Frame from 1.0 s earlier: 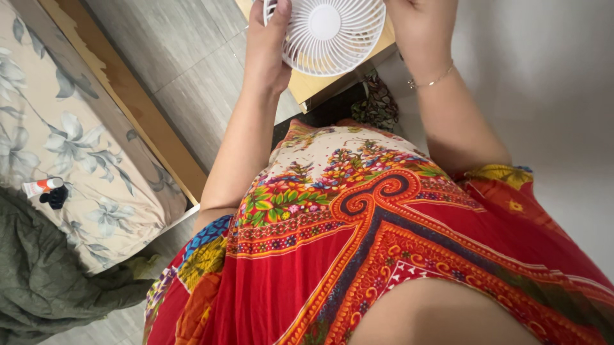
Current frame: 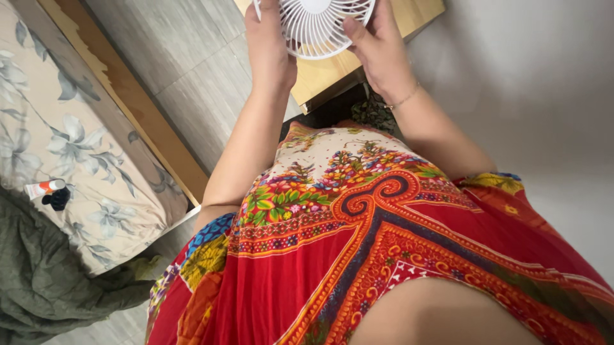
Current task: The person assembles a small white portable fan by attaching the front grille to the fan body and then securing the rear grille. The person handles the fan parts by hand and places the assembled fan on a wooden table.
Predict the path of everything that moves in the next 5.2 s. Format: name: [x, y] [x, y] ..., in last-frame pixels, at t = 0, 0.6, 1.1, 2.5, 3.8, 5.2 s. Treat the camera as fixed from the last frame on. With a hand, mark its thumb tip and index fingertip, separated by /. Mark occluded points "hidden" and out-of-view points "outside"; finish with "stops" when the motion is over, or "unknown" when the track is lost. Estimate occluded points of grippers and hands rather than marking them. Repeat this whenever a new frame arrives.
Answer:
small white portable fan: [316, 11] [316, 6] [333, 35] [328, 22] outside outside
left hand: outside outside [314, 11]/outside outside outside [321, 5]/[317, 1]
right hand: [350, 23]/outside [341, 31]/outside outside outside outside outside

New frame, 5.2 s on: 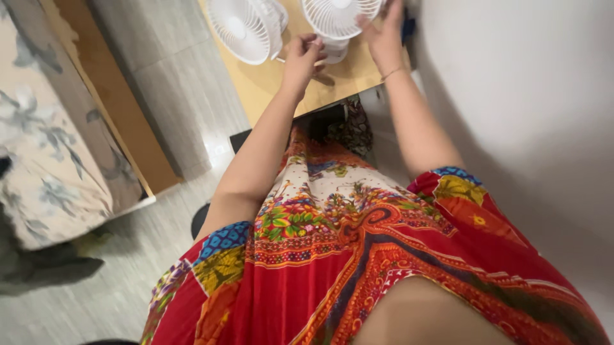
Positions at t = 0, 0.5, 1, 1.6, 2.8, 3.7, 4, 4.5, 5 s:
small white portable fan: [340, 11] [352, 26] [352, 26] [352, 26] hidden hidden hidden hidden hidden
left hand: [318, 41]/[314, 36] [255, 55]/[234, 37] [236, 77]/[226, 56] [163, 185]/[147, 157] [129, 305]/[112, 290] [106, 322]/[95, 303] [85, 328]/[76, 304] [79, 320]/[66, 295] [35, 290]/[22, 268]
right hand: [358, 17]/outside [280, 31]/[295, 10] [308, 18]/[318, 13] [216, 122]/[207, 107] [158, 221]/[146, 203] [116, 246]/[85, 219] [98, 245]/[61, 219] [94, 237]/[55, 211] unknown

